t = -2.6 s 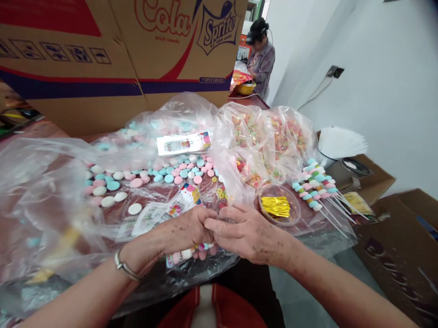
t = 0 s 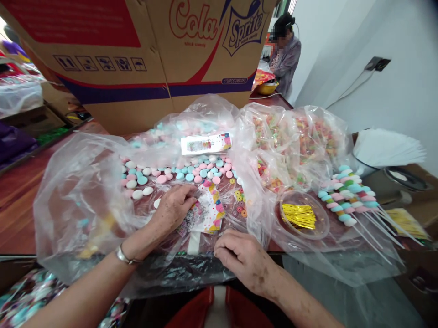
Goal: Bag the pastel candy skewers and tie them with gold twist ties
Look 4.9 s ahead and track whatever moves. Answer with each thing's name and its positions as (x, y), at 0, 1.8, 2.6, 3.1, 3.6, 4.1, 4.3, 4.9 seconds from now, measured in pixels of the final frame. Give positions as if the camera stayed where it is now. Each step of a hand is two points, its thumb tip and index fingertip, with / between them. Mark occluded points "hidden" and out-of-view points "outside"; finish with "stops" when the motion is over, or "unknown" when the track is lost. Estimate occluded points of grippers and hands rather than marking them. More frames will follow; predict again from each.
clear printed candy bag: (200, 215) (219, 208) (220, 210) (221, 211) (219, 214) (217, 223) (217, 216) (219, 221)
pastel candy skewer: hidden hidden (338, 203) (343, 204) (271, 216) (264, 230) (261, 218) (248, 221)
left hand: (194, 198)/(198, 194) (224, 210)/(213, 220) unknown
right hand: (219, 250)/(217, 262) (243, 202)/(244, 212) (358, 218)/(353, 219) (378, 238)/(371, 227) (322, 228)/(306, 221) (314, 230)/(300, 226) (306, 227)/(294, 225) (290, 225)/(280, 228)

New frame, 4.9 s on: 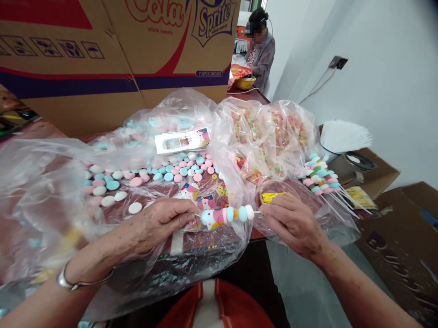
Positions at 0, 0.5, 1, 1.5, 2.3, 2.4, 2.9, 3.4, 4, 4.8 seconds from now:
clear printed candy bag: (198, 220) (191, 233) (212, 243) (195, 259) (207, 228) (201, 243) (193, 274) (194, 269) (195, 260) (196, 249)
pastel candy skewer: (228, 215) (217, 227) (216, 242) (193, 260) (200, 246) (201, 245) (194, 271) (194, 269) (195, 260) (196, 249)
left hand: (191, 215)/(198, 220) (202, 245)/(208, 225) (230, 259)/(229, 242) (227, 241)/(218, 250) (215, 202)/(208, 220) (216, 203)/(209, 219) (218, 231)/(226, 245) (224, 231)/(218, 257) (224, 250)/(226, 260) (213, 224)/(208, 237)
right hand: (265, 214)/(257, 217) (257, 221)/(253, 225) (235, 242)/(235, 247) (227, 235)/(233, 238) (208, 223)/(214, 222) (214, 219)/(217, 223) (222, 231)/(217, 236) (238, 223)/(228, 222) (233, 242)/(246, 258) (278, 194)/(275, 197)

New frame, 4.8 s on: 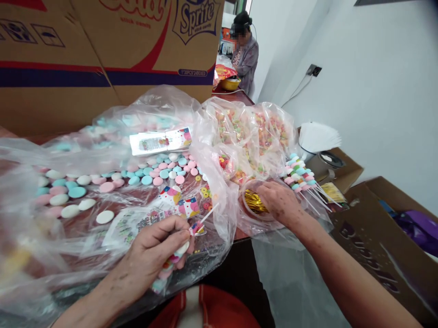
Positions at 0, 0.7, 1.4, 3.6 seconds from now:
clear printed candy bag: (174, 260) (195, 248) (171, 284) hidden
pastel candy skewer: (174, 260) (195, 248) (172, 281) hidden
left hand: (194, 231)/(188, 245) (212, 214)/(208, 220) (208, 274)/(208, 272) (61, 245)/(70, 226)
right hand: (262, 195)/(259, 197) (215, 219)/(215, 231) (209, 264)/(205, 263) (167, 192)/(165, 195)

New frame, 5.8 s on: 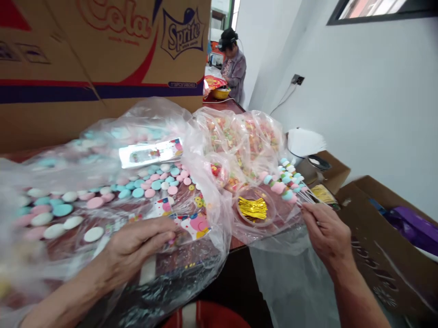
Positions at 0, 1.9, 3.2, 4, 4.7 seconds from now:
pastel candy skewer: (278, 187) (208, 227) (206, 229) (201, 233) (196, 239)
right hand: (305, 212)/(300, 207) (247, 226)/(240, 225) (246, 222)/(236, 224) (240, 229)/(232, 233) (238, 230)/(227, 231)

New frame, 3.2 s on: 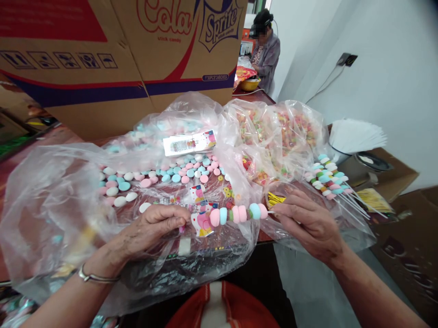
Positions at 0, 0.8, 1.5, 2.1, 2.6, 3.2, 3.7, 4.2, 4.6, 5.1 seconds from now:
clear printed candy bag: (190, 223) (195, 224) (190, 227) (193, 224) (192, 228) (193, 228) (186, 228) (176, 227) (179, 224) (182, 230)
pastel candy skewer: (238, 214) (233, 217) (229, 221) (228, 220) (229, 220) (226, 222) (226, 224) (230, 214) (222, 225) (223, 222)
left hand: (186, 221)/(189, 226) (186, 226)/(190, 231) (184, 225)/(187, 231) (180, 227)/(189, 225) (184, 226)/(188, 232) (185, 225)/(186, 235) (181, 227)/(183, 232) (175, 224)/(176, 229) (180, 220)/(181, 223) (185, 226)/(186, 235)
right hand: (280, 213)/(269, 214) (273, 219)/(264, 222) (271, 220)/(259, 219) (266, 216)/(263, 226) (265, 220)/(258, 222) (263, 218)/(256, 218) (267, 222)/(260, 221) (273, 221)/(265, 219) (266, 228)/(257, 227) (264, 223)/(256, 224)

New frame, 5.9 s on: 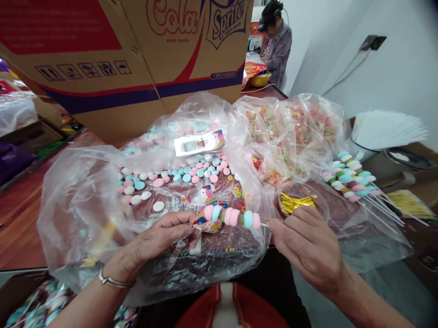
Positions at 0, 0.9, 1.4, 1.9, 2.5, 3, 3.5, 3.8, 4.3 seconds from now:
clear printed candy bag: (193, 225) (194, 225) (193, 230) (195, 238) (198, 249) (197, 242) (209, 237) (215, 232) (212, 235)
pastel candy skewer: (231, 217) (231, 227) (230, 234) (228, 230) (231, 229) (232, 222) (230, 183) (220, 184) (223, 180)
left hand: (196, 230)/(193, 243) (193, 219)/(188, 232) (195, 220)/(190, 234) unknown
right hand: (276, 227)/(267, 225) (271, 234)/(263, 235) (273, 236)/(264, 235) (270, 233)/(263, 239) (273, 223)/(264, 228) (278, 222)/(273, 231) (234, 233)/(238, 237) (228, 227)/(236, 236) (230, 223)/(237, 228)

